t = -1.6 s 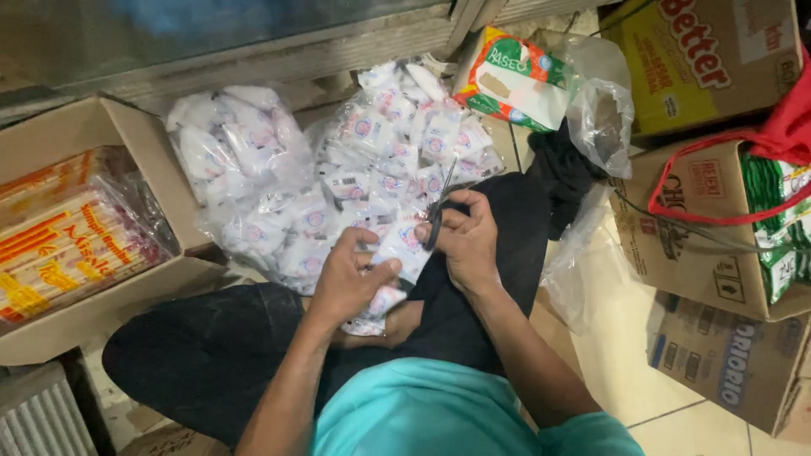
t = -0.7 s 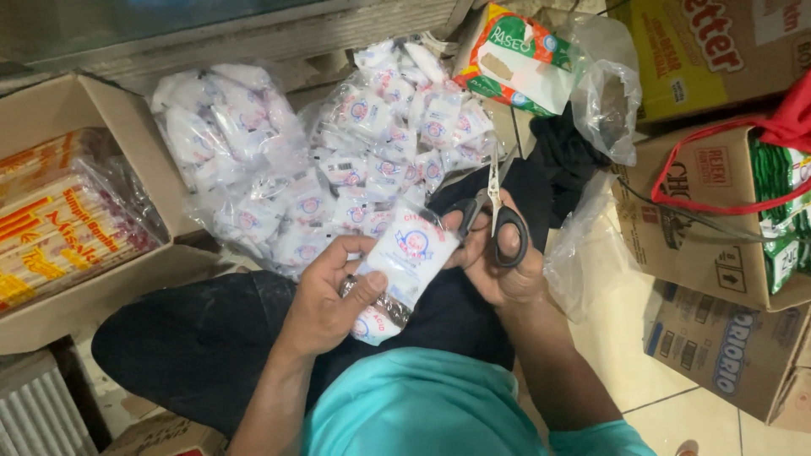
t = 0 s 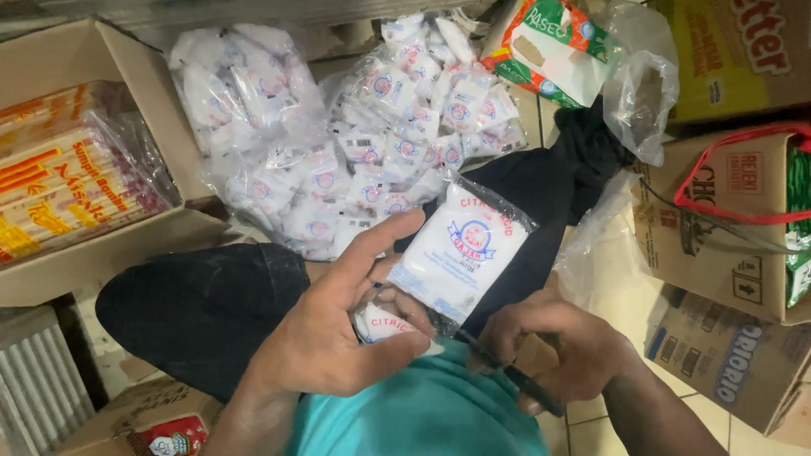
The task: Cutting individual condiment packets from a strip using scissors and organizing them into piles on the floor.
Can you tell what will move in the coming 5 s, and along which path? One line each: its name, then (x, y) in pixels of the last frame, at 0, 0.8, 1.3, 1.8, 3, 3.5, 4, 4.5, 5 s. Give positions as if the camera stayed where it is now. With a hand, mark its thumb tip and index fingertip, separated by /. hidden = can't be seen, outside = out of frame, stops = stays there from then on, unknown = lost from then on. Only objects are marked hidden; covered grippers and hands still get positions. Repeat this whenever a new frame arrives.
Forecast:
black-handled scissors: (488, 358) (466, 345) (463, 338) (464, 329) (458, 299) (450, 246) (459, 199) (447, 180) (451, 178)
short strip of white citric acid packets: (437, 279) (435, 278) (433, 272) (449, 272) (442, 259) (437, 213) (413, 206) (413, 195) (418, 200)
left hand: (417, 347)/(416, 219) (402, 336)/(421, 215) (401, 332)/(422, 213) (420, 334)/(444, 220) (427, 311)/(455, 202) (431, 258)/(452, 155) (437, 203)/(427, 124) (402, 147)/(398, 119) (417, 231)/(409, 212)
right hand: (521, 419)/(516, 366) (496, 405)/(503, 357) (491, 391)/(516, 350) (483, 367)/(514, 344) (472, 322)/(506, 314) (460, 270)/(480, 263) (451, 225)/(466, 200) (418, 203)/(458, 165) (421, 194)/(461, 163)

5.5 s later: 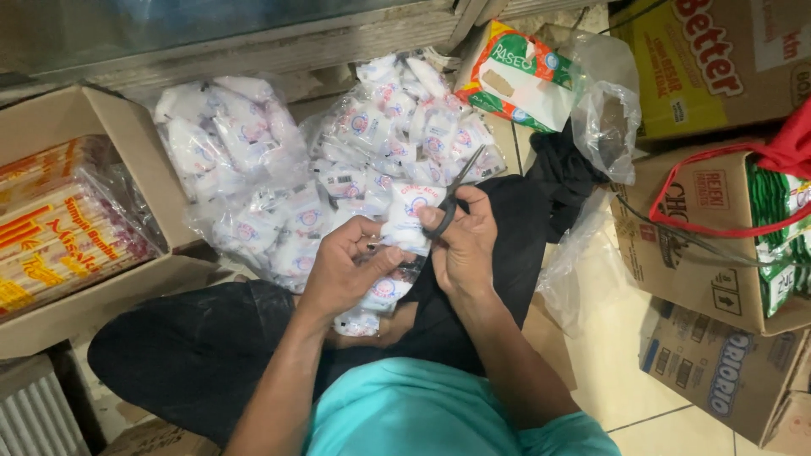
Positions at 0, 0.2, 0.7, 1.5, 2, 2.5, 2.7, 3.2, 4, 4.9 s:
black-handled scissors: (450, 200) (458, 199) (483, 203) (476, 342) (476, 365) (472, 365) (473, 367) (471, 364) (471, 360) (448, 265)
short strip of white citric acid packets: (403, 241) (407, 243) (403, 254) (414, 274) (424, 310) (423, 312) (423, 313) (418, 311) (432, 325) (419, 252)
left hand: (401, 253)/(396, 236) (393, 246)/(393, 253) (394, 290)/(394, 251) (405, 324)/(401, 263) (404, 371)/(408, 292) (407, 376)/(410, 291) (407, 374)/(412, 293) (405, 369)/(412, 294) (430, 376)/(442, 305) (425, 273)/(430, 230)
right hand: (423, 212)/(460, 193) (426, 213)/(466, 194) (484, 225)/(489, 194) (511, 396)/(491, 348) (487, 364)/(492, 369) (509, 431)/(486, 371) (507, 429)/(488, 372) (493, 414)/(490, 378) (483, 402)/(492, 372) (451, 285)/(462, 270)

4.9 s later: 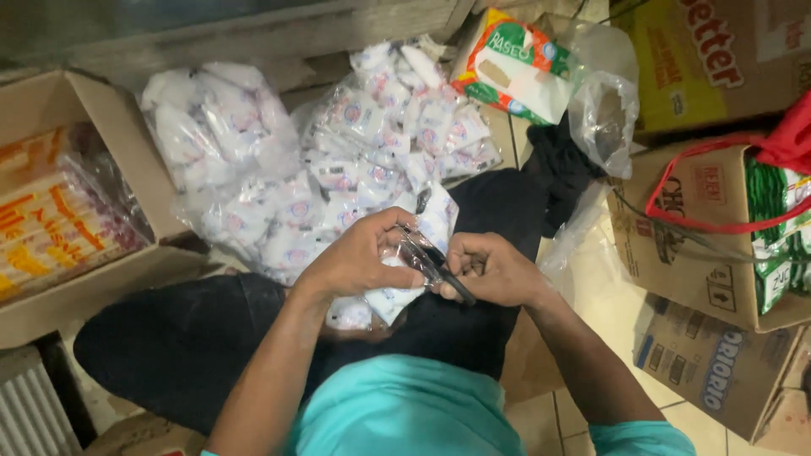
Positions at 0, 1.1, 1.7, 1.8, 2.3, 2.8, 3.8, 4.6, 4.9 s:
black-handled scissors: (441, 272) (495, 182) (489, 176) (490, 177) (493, 176) (499, 175) (468, 202) (444, 317) (426, 215)
long strip of white citric acid packets: hidden hidden hidden hidden hidden (387, 182) (386, 211) (333, 406) (345, 265)
left hand: (417, 282)/(423, 237) (426, 171)/(361, 106) (392, 106)/(363, 76) (414, 119)/(372, 74) (396, 139)/(396, 123) (381, 169)/(368, 145) (401, 231)/(374, 210) outside/(278, 435) (348, 275)/(320, 203)
right hand: (445, 294)/(456, 277) (485, 192)/(496, 193) (479, 181)/(489, 182) (479, 182)/(490, 182) (483, 179)/(493, 180) (484, 183)/(497, 185) (443, 235)/(472, 175) (393, 401)/(441, 255) (387, 272)/(436, 176)

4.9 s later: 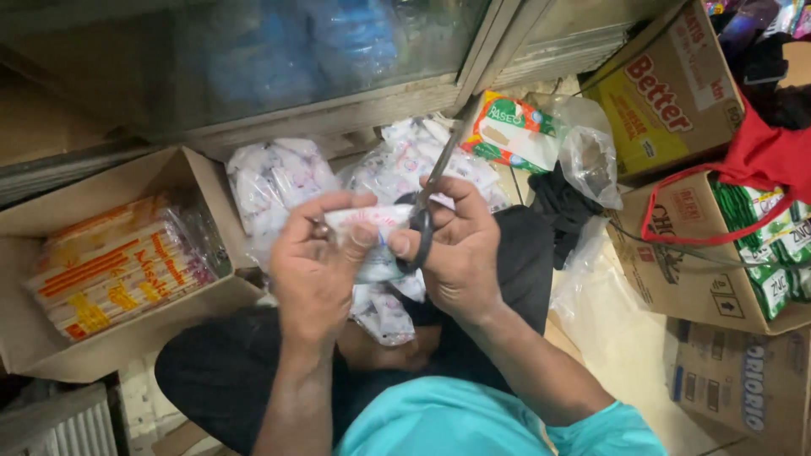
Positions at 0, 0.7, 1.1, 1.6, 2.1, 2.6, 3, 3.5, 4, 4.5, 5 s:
black-handled scissors: (423, 206) (485, 206) (459, 217) (462, 220) (488, 289) (515, 343) (481, 332) (480, 330) (482, 332) (480, 328) (481, 321)
long strip of white citric acid packets: (370, 241) (393, 291) (404, 284) (406, 294) (410, 268) (426, 270) (429, 271) (435, 276) (434, 276) (441, 277) (442, 279)
left hand: (374, 235)/(353, 199) (393, 313)/(397, 303) (409, 322)/(411, 275) (410, 283)/(414, 286) (400, 311)/(399, 240) (408, 305)/(417, 268) (411, 313)/(426, 259) (419, 318)/(440, 265) (420, 319)/(439, 261) (426, 323)/(449, 255) (430, 317)/(450, 237)
right hand: (399, 247)/(428, 183) (447, 244)/(498, 185) (441, 227)/(472, 209) (448, 230)/(474, 213) (501, 328)/(489, 286) (537, 381)/(509, 336) (513, 380)/(491, 332) (506, 378)/(487, 331) (502, 365)/(490, 330) (493, 366)/(492, 332) (489, 357)/(498, 324)

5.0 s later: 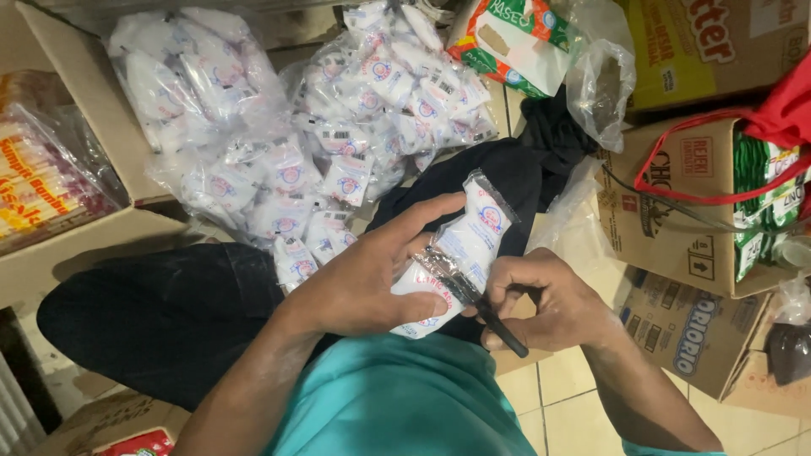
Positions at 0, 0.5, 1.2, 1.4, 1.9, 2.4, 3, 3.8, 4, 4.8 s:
black-handled scissors: (482, 308) (471, 273) (437, 216) (442, 208) (427, 194) (443, 178) (504, 168) (484, 315) (481, 313) (474, 305)
long strip of white citric acid packets: (446, 263) (440, 240) (404, 215) (388, 225) (384, 233) (388, 231) (403, 248) (423, 242) (427, 244) (430, 246)
left hand: (426, 316)/(460, 203) (426, 285)/(436, 168) (420, 224)/(399, 138) (414, 211)/(394, 124) (413, 193)/(395, 161) (388, 275)/(386, 248) (399, 291)/(413, 221) (404, 298)/(413, 198) (403, 298)/(416, 198) (407, 295)/(424, 199)
right hand: (485, 349)/(503, 317) (475, 305)/(507, 283) (446, 237)/(471, 228) (441, 230)/(461, 212) (407, 217)/(450, 174) (419, 191)/(463, 161) (490, 193)/(524, 161) (504, 359)/(511, 319) (500, 358)/(503, 317) (487, 344)/(504, 308)

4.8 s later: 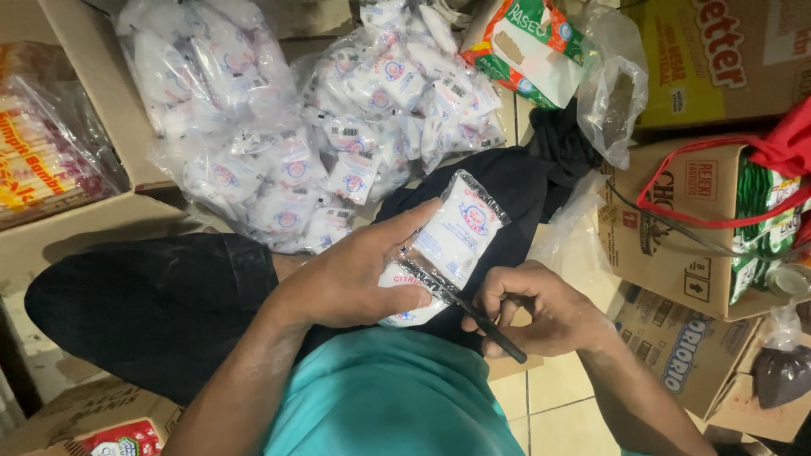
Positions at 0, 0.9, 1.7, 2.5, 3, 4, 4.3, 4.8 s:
black-handled scissors: (475, 317) (462, 305) (452, 252) (452, 201) (422, 207) (463, 180) (493, 230) (483, 341)
long strip of white citric acid packets: (437, 256) (442, 260) (427, 225) (397, 234) (382, 232) (389, 250) (394, 253) (425, 256)
left hand: (412, 303)/(434, 209) (422, 311)/(445, 208) (435, 259)/(436, 167) (429, 226)/(424, 141) (410, 211)/(384, 166) (389, 299)/(402, 249) (386, 300)/(401, 245) (395, 324)/(409, 244)
right hand: (485, 356)/(505, 322) (468, 333)/(496, 314) (458, 277)/(472, 257) (446, 239)/(466, 199) (404, 229)/(448, 200) (439, 194)/(480, 177) (486, 258)/(504, 218) (503, 393)/(496, 344)

